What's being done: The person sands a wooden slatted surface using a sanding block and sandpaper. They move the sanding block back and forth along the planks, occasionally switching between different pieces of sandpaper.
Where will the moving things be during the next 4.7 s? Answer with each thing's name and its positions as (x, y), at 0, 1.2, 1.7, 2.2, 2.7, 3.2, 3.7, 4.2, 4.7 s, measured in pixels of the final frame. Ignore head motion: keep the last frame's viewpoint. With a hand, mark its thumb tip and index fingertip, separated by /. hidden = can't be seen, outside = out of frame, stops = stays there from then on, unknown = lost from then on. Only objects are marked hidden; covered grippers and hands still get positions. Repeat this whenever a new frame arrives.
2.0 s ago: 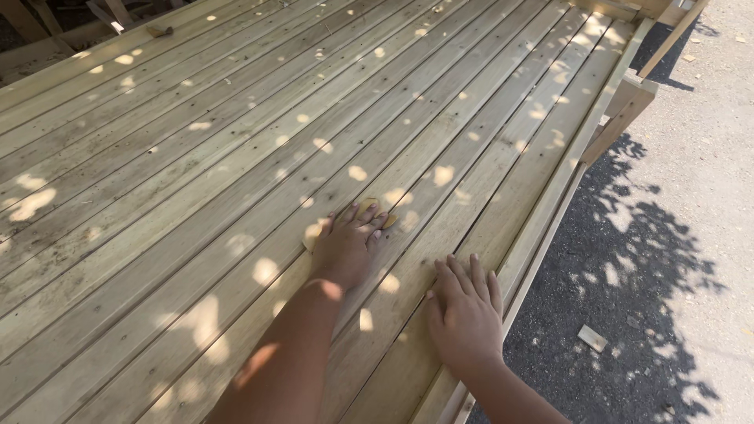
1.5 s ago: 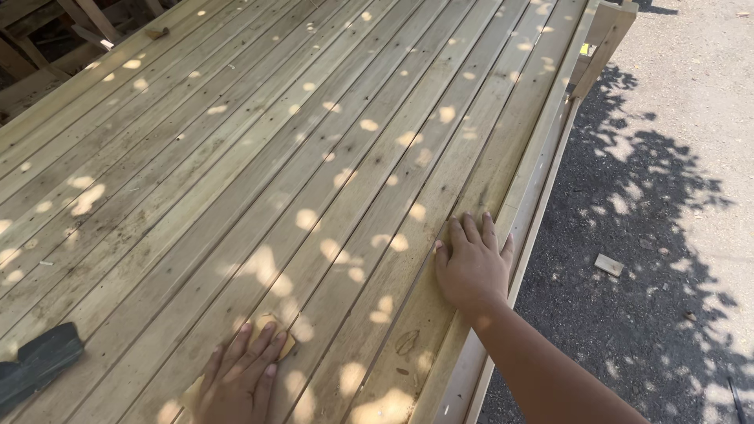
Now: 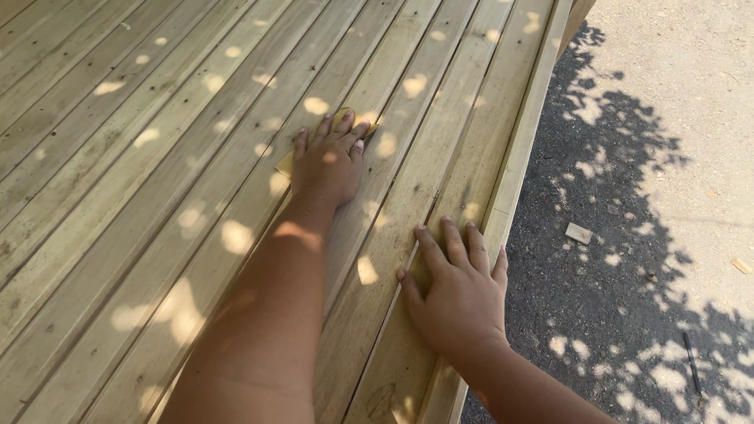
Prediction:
yellow sandpaper sheet: (326, 143) (369, 165) (370, 165) (339, 214) (274, 338) (381, 176) (327, 339) (401, 177) (377, 280)
left hand: (357, 151)/(364, 127) (380, 212)/(388, 182) (395, 191)/(394, 158) (368, 221)/(373, 198) (301, 347)/(311, 310) (415, 184)/(425, 165) (356, 348)/(371, 310) (437, 182)/(444, 158) (413, 296)/(423, 268)
right hand: (402, 273)/(419, 224) (415, 264)/(418, 224) (413, 264)/(416, 221) (411, 267)/(414, 223) (410, 263)/(414, 223) (424, 269)/(427, 226) (442, 261)/(461, 214) (444, 274)/(462, 219) (450, 256)/(477, 235)

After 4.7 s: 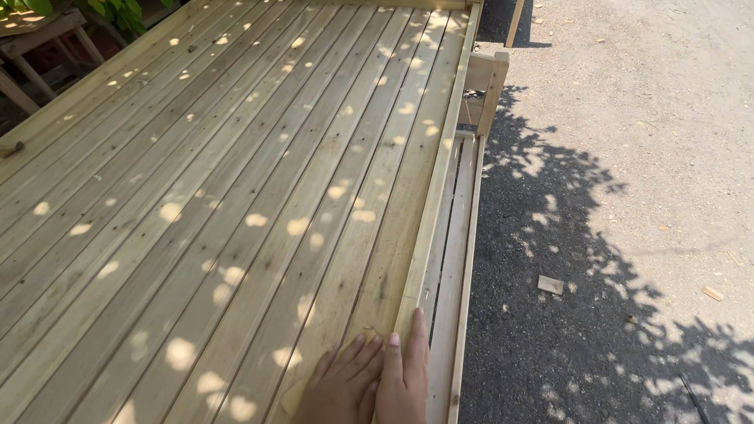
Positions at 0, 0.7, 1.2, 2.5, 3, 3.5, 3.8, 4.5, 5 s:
yellow sandpaper sheet: (336, 371) (402, 173) hidden (383, 175) (366, 307) (401, 166) (364, 289) (387, 184) (395, 174)
left hand: (372, 383)/(379, 352) (430, 170)/(435, 156) (360, 337)/(365, 310) (408, 175)/(410, 163) (389, 300)/(396, 275) (427, 170)/(432, 154) (398, 296)/(403, 269) (412, 185)/(417, 168) (418, 173)/(418, 160)
right hand: (396, 337)/(421, 312) (417, 260)/(442, 240) (409, 262)/(428, 233) (435, 179)/(440, 172) (438, 170)/(444, 162) stops

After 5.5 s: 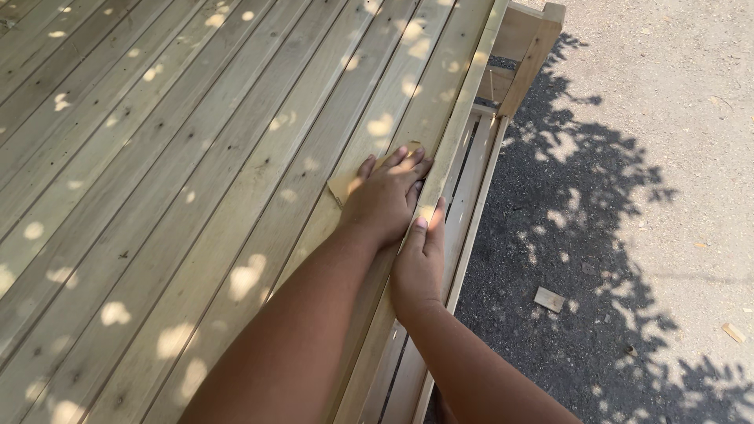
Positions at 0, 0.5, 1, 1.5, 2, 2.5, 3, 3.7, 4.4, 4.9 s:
yellow sandpaper sheet: (378, 177) outside (304, 277) (299, 299) outside outside (319, 332) (300, 368) (354, 236) (287, 306)
left hand: (413, 189)/(424, 167) outside/(326, 409) (341, 294)/(350, 263) (339, 320)/(348, 286) outside/(310, 389) outside/(351, 405) (368, 356)/(379, 320) (353, 390)/(368, 349) (401, 257)/(405, 225) (333, 319)/(344, 287)
right hand: (421, 217)/(439, 195) (408, 221)/(441, 190) (369, 249)/(401, 215) (359, 248)/(367, 226) (359, 240)/(369, 220) (362, 235)/(373, 215) (378, 223)/(381, 214) (382, 228)/(377, 206) (389, 238)/(404, 202) (362, 255)/(387, 217)

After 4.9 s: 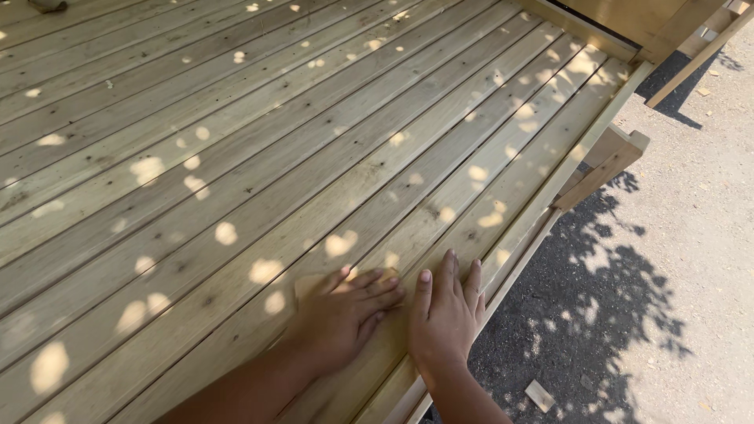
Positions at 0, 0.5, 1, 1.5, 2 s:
yellow sandpaper sheet: (344, 291) (280, 313) (380, 215) (390, 206) (390, 204)
left hand: (379, 318)/(396, 295) (321, 326)/(340, 301) (408, 229)/(421, 211) (419, 218)/(429, 202) (418, 216)/(429, 200)
right hand: (426, 274)/(453, 252) (399, 277)/(425, 243) (405, 280)/(427, 245) (402, 283)/(425, 248) (400, 284)/(423, 248)

